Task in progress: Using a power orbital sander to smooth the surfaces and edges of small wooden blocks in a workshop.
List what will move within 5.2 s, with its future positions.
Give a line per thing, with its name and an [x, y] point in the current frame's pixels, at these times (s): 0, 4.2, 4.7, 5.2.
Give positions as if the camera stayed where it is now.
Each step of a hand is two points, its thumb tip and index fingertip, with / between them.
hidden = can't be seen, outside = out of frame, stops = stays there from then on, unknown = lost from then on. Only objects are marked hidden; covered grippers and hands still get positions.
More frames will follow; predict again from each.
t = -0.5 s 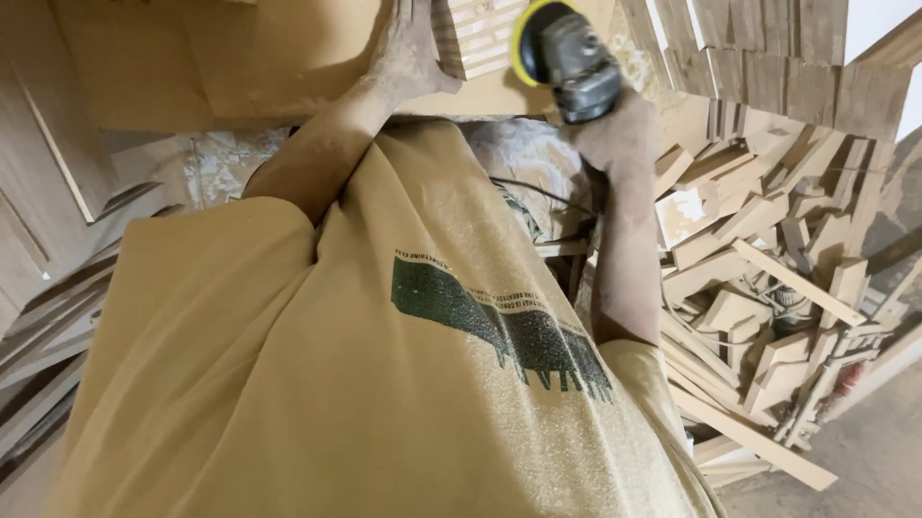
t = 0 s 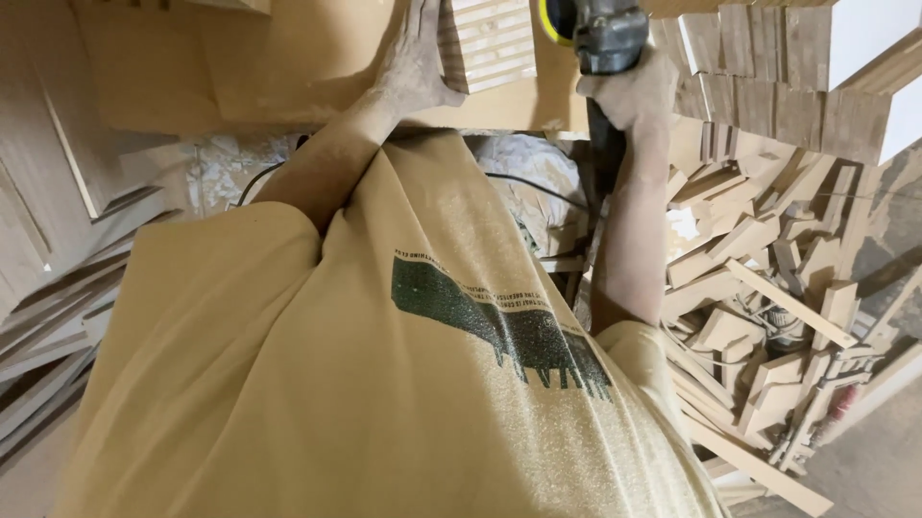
power sander with yellow disc: [608, 37] [619, 330] [620, 321] [626, 314]
right hand: [587, 91]/[603, 60] [607, 325]/[616, 311] [606, 317]/[617, 302] [615, 311]/[623, 296]

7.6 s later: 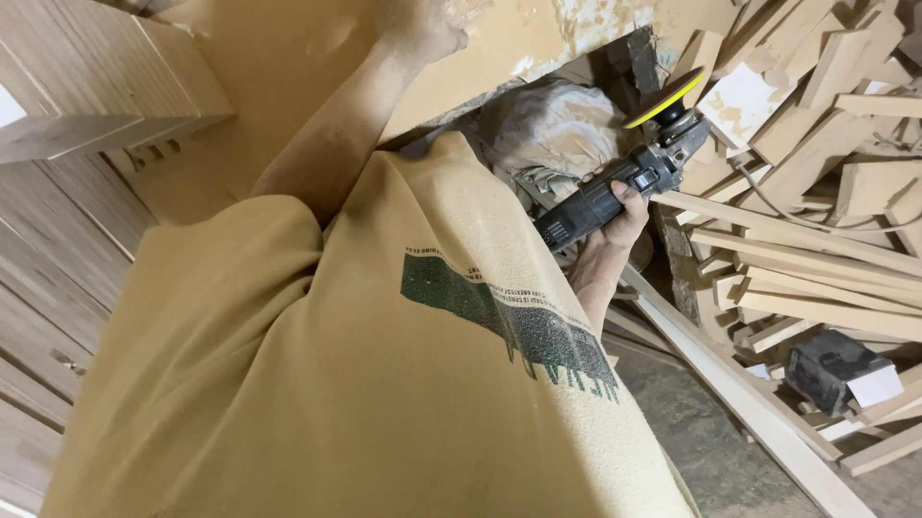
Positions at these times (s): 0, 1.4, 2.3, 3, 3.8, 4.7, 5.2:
power sander with yellow disc: [637, 176] [407, 58] [487, 59] [478, 66] [565, 123] [505, 101] [424, 83]
stack of small wooden blocks: [458, 11] [375, 77] [397, 52] [395, 64] [423, 39] [397, 67] [367, 84]
left hand: [462, 44]/outside [392, 102]/[354, 63] [388, 102]/[344, 41] [390, 101]/[358, 68] [425, 72]/[392, 38] [401, 105]/[368, 80] [391, 109]/[352, 65]
right hand: [614, 187]/[616, 164] [405, 100]/[425, 52] [502, 112]/[498, 67] [483, 125]/[496, 72] [547, 151]/[547, 144] [504, 154]/[514, 125] [429, 126]/[445, 75]

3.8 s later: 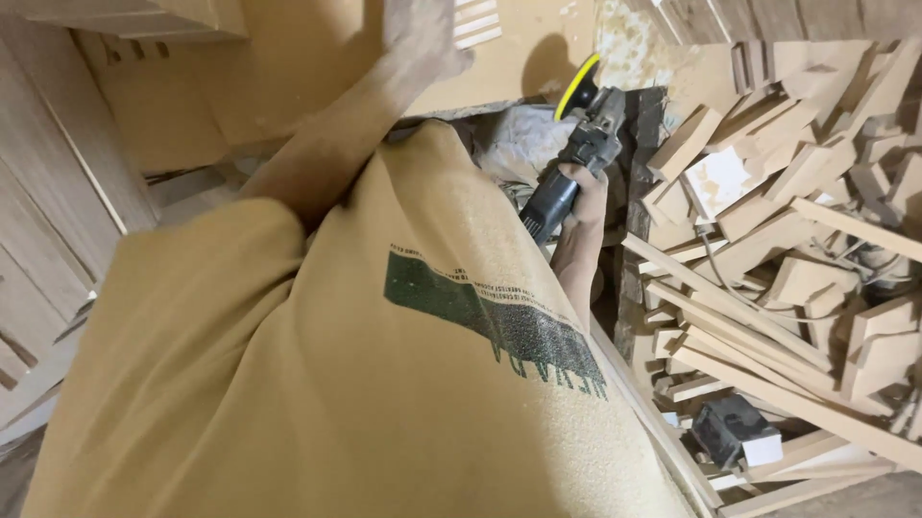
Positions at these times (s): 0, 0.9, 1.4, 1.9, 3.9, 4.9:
power sander with yellow disc: [588, 147] [544, 109] [474, 65] [486, 25] [588, 131] [506, 83]
stack of small wooden blocks: [474, 22] [440, 41] [404, 47] [413, 41] [469, 27] [427, 41]
left hand: [466, 55]/[444, 9] [432, 80]/[406, 43] [421, 81]/[394, 22] [421, 84]/[393, 15] [471, 59]/[438, 12] [420, 83]/[387, 22]
right hand: [565, 168]/[565, 162] [529, 159]/[544, 134] [467, 110]/[495, 64] [502, 87]/[504, 28] [559, 159]/[568, 153] [509, 140]/[524, 95]

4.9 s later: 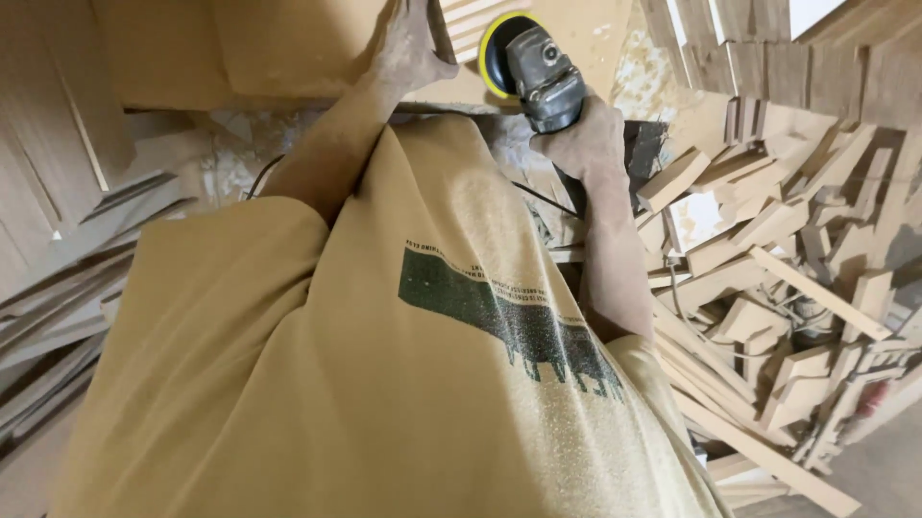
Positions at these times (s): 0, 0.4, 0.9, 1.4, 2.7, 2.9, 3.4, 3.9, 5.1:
power sander with yellow disc: [547, 86] [549, 25] [536, 85] [541, 101] [605, 158] [602, 164] [581, 106] [503, 42] [571, 58]
stack of small wooden blocks: [468, 26] [466, 28] [475, 11] [481, 20] [520, 18] [520, 16] [476, 29] hidden [470, 19]
left hand: [452, 67]/outside [451, 69]/outside [460, 65]/outside [457, 66]/outside [508, 46]/[493, 19] [503, 47]/outside [461, 68]/[431, 4] [451, 73]/outside [445, 70]/[433, 7]
right hand: [540, 144]/[561, 102] [537, 78]/[564, 27] [540, 147]/[557, 88] [546, 150]/[557, 105] [575, 183]/[582, 174] [572, 188]/[578, 182] [560, 153]/[578, 141] [512, 94]/[529, 45] [566, 124]/[579, 78]

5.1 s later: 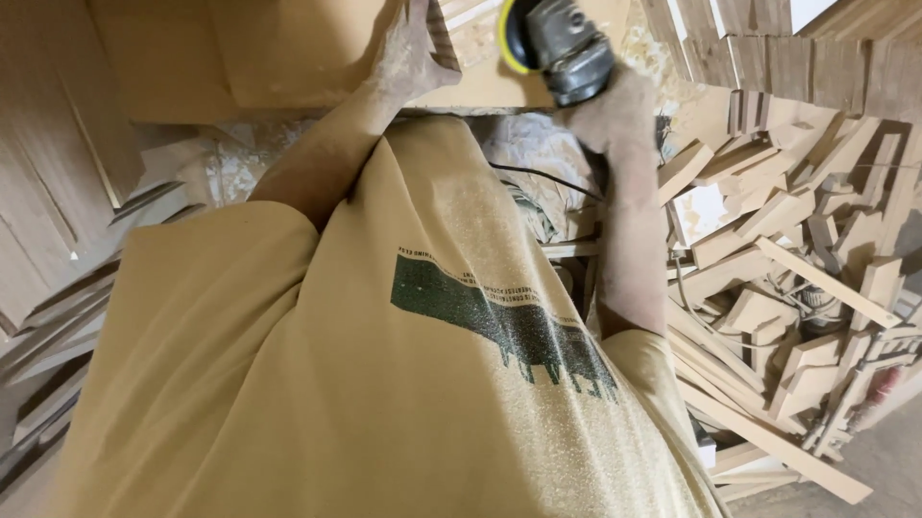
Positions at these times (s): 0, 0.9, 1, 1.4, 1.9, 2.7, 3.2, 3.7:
power sander with yellow disc: [571, 58] [567, 91] [561, 92] [578, 82] [564, 32] [613, 97] [668, 179] [676, 179]
stack of small wooden blocks: [468, 20] [471, 34] [469, 33] [474, 33] [467, 30] [480, 16] outside hidden
left hand: [445, 72]/[432, 10] [445, 70]/[427, 12] [444, 72]/[427, 14] [447, 73]/[426, 14] [453, 76]/outside [481, 73]/outside outside outside
right hand: [568, 124]/[579, 78] [560, 154]/[578, 112] [558, 153]/[578, 100] [563, 147]/[588, 106] [555, 92]/[569, 43] [585, 121]/[589, 114] [648, 183]/[639, 174] [658, 185]/[665, 175]

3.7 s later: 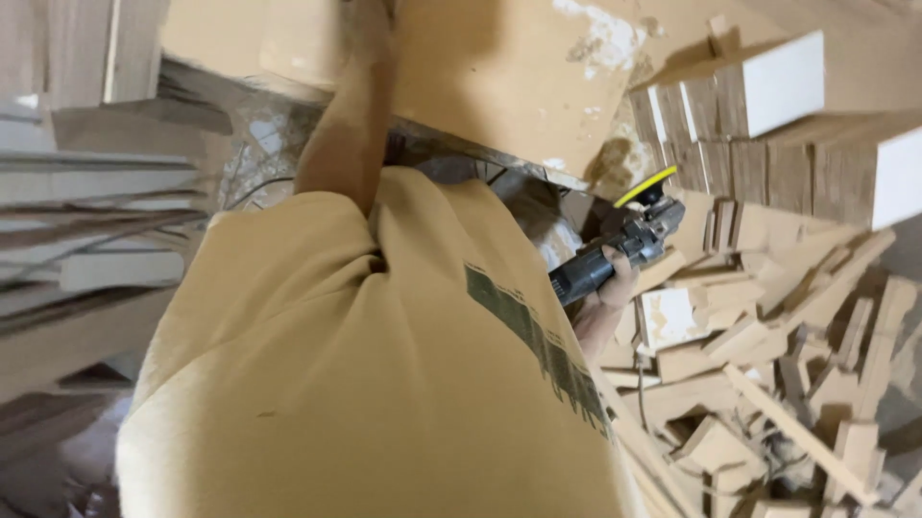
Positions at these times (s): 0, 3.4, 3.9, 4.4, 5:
power sander with yellow disc: [624, 248] [591, 276] [588, 262] [579, 158] [532, 74]
stack of small wooden blocks: hidden [506, 63] [523, 60] [507, 72] [478, 67]
left hand: outside [527, 99]/[525, 30] [508, 76]/[513, 15] [476, 97]/[459, 34] [474, 103]/[462, 33]
right hand: [605, 247]/[615, 243] [564, 280]/[571, 269] [561, 268]/[568, 257] [548, 188]/[566, 188] [516, 122]/[549, 83]

